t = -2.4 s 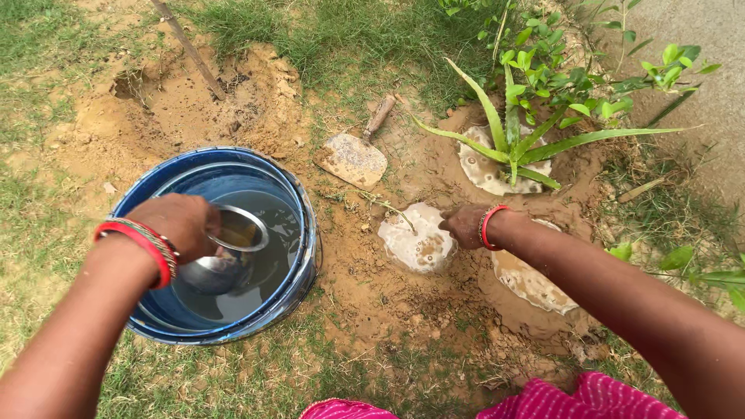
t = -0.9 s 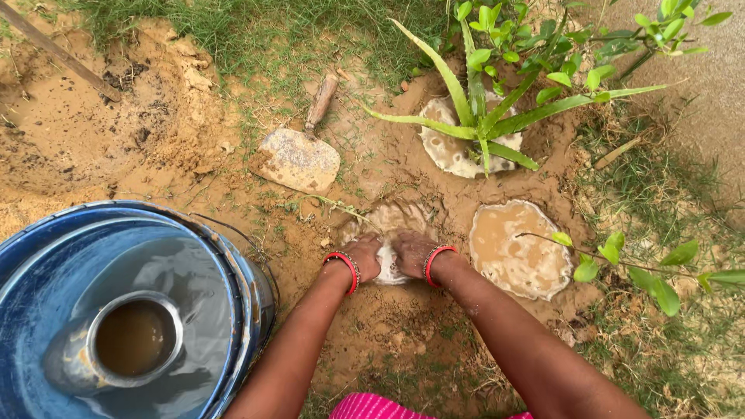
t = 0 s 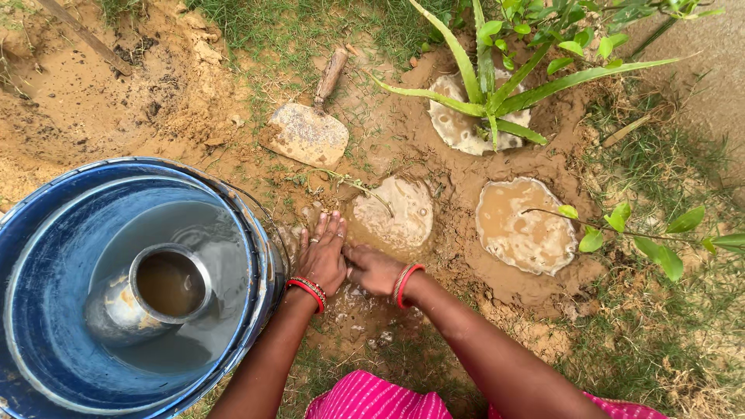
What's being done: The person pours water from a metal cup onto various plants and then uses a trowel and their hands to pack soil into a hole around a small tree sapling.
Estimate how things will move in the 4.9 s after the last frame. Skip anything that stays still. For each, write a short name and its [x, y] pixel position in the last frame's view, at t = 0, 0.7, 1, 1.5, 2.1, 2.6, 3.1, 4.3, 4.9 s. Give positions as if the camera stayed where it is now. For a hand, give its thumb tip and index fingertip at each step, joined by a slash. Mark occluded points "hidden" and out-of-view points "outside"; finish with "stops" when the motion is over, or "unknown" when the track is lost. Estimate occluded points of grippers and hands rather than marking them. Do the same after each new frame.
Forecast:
left hand: [338, 256]/[340, 221] [327, 230]/[312, 199] [341, 226]/[325, 205] [347, 224]/[335, 203] [380, 244]/[382, 217] [393, 252]/[393, 239] [450, 272]/[438, 241] [401, 270]/[388, 243] [398, 270]/[387, 242]
right hand: [350, 270]/[346, 254] [343, 246]/[341, 238] [355, 273]/[350, 273] [358, 206]/[360, 202] [409, 235]/[411, 222] [403, 249]/[408, 238] [449, 263]/[441, 226] [490, 208]/[496, 200] [487, 191]/[502, 188]

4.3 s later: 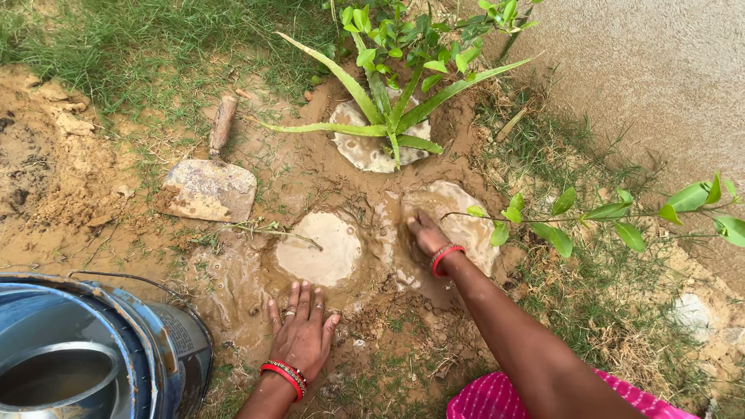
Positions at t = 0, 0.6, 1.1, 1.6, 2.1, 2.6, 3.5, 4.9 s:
round steel cup: [56, 385] [56, 385] [56, 385] [56, 385] [56, 385] [56, 385] [56, 385] outside
blue plastic bucket: [82, 355] [82, 355] [82, 355] [82, 355] [82, 355] [82, 355] [149, 372] outside
left hand: [333, 316]/[317, 292] [331, 317]/[316, 291] [326, 318]/[306, 286] [315, 310]/[291, 278] [299, 298]/[270, 270] [315, 313]/[290, 282] outside outside
right hand: [412, 225]/[418, 215] [405, 210]/[420, 202] [359, 218]/[382, 178] [342, 248]/[357, 196] [312, 236]/[324, 189] [412, 219]/[417, 207] [146, 325]/[177, 300] outside

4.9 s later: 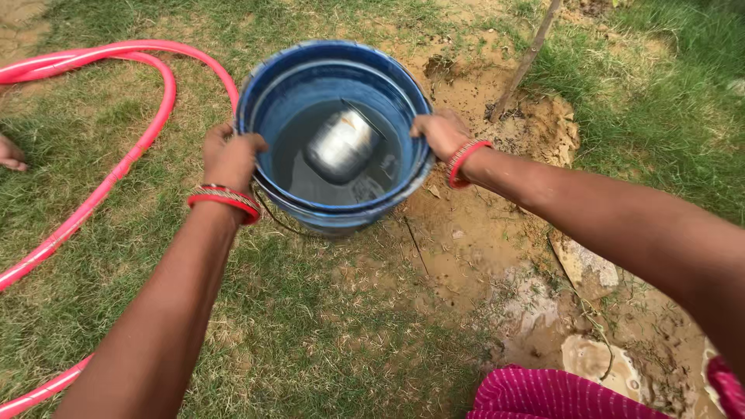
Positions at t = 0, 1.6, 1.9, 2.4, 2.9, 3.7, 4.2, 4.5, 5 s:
round steel cup: [342, 144] [281, 119] [278, 105] [286, 95] [286, 95] [286, 95] [286, 95] [286, 95] hidden
blue plastic bucket: [335, 134] [248, 143] [264, 131] [281, 108] stops
wooden-handled trowel: [589, 263] [589, 263] [589, 263] [589, 263] [581, 243] [555, 159] [480, 54] [489, 73] [482, 80]
left hand: [259, 141]/[245, 130] [204, 135]/[183, 119] [229, 105]/[205, 63] [239, 92]/[222, 52] unknown
right hand: [415, 126]/[419, 139] [317, 79]/[327, 66] [328, 80]/[335, 78] [548, 167]/[563, 167] [596, 220]/[617, 234] [563, 136]/[569, 132] [475, 36]/[490, 38] [477, 55]/[487, 57] [470, 61]/[478, 61]

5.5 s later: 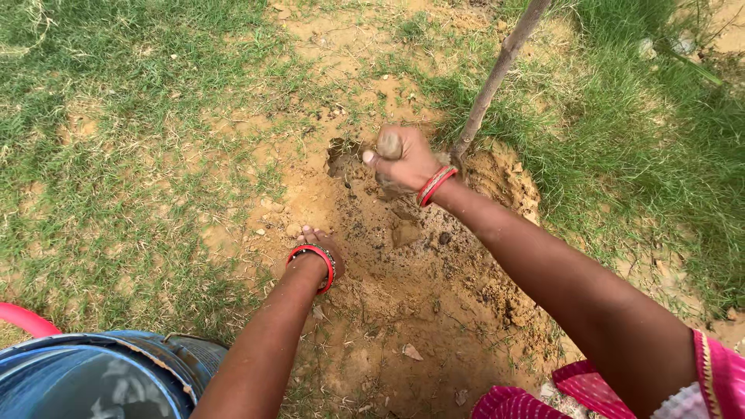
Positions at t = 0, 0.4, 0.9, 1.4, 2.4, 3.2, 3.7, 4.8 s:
wooden-handled trowel: [392, 169] [427, 189] [458, 194] [464, 179] [444, 191] [407, 173] [403, 169] [384, 154]
right hand: [366, 161]/[385, 162] [396, 208]/[413, 206] [429, 213]/[445, 206] [444, 207]/[447, 201] [419, 202]/[430, 198] [392, 137]/[402, 139] [379, 164]/[394, 169] [363, 135]/[379, 143]

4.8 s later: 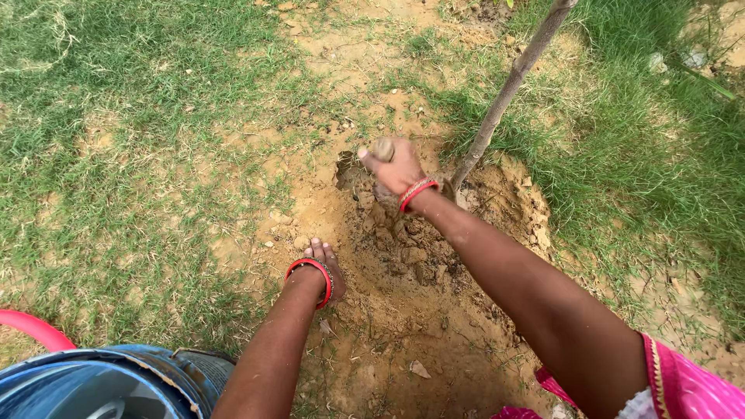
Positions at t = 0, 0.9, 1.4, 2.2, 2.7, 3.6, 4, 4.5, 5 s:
wooden-handled trowel: [385, 175] [413, 222] [501, 200] [493, 148] [497, 144] [479, 138] [482, 151] [461, 155] [467, 160]
left hand: [321, 274]/[319, 252] [326, 282]/[321, 252] [342, 299]/[324, 249] [372, 315]/[322, 242] stops
right hand: [364, 156]/[380, 163] [365, 274]/[378, 260] [490, 163]/[500, 168] [495, 102]/[502, 116] [493, 103]/[501, 114] [474, 103]/[480, 109] [476, 117]/[482, 124] [464, 124]/[470, 127] [472, 106]/[480, 112]

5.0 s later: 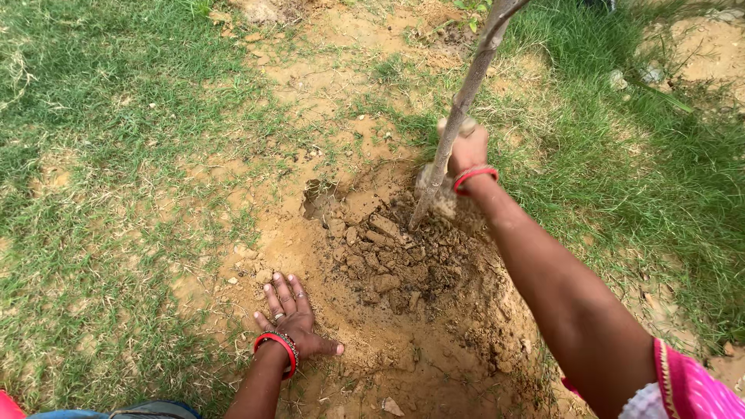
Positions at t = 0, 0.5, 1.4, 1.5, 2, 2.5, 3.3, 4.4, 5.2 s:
wooden-handled trowel: [440, 184] [434, 161] [410, 159] [397, 189] [396, 185] [413, 175] [424, 158] [594, 261] [550, 257]
left hand: [345, 353]/[289, 276] [343, 354]/[287, 276] [342, 354]/[286, 277] [342, 353]/[286, 276] [343, 352]/[287, 274] [343, 355]/[288, 276] [344, 354]/[289, 275] [450, 316]/[419, 279] [419, 303]/[394, 265]
right hand: [442, 130]/[451, 136] [456, 117]/[462, 124] [432, 137]/[438, 143] [412, 156]/[422, 164] [424, 139]/[433, 150] [445, 140]/[451, 142] [462, 142]/[470, 153] [592, 151]/[578, 185] [440, 211]/[426, 194]

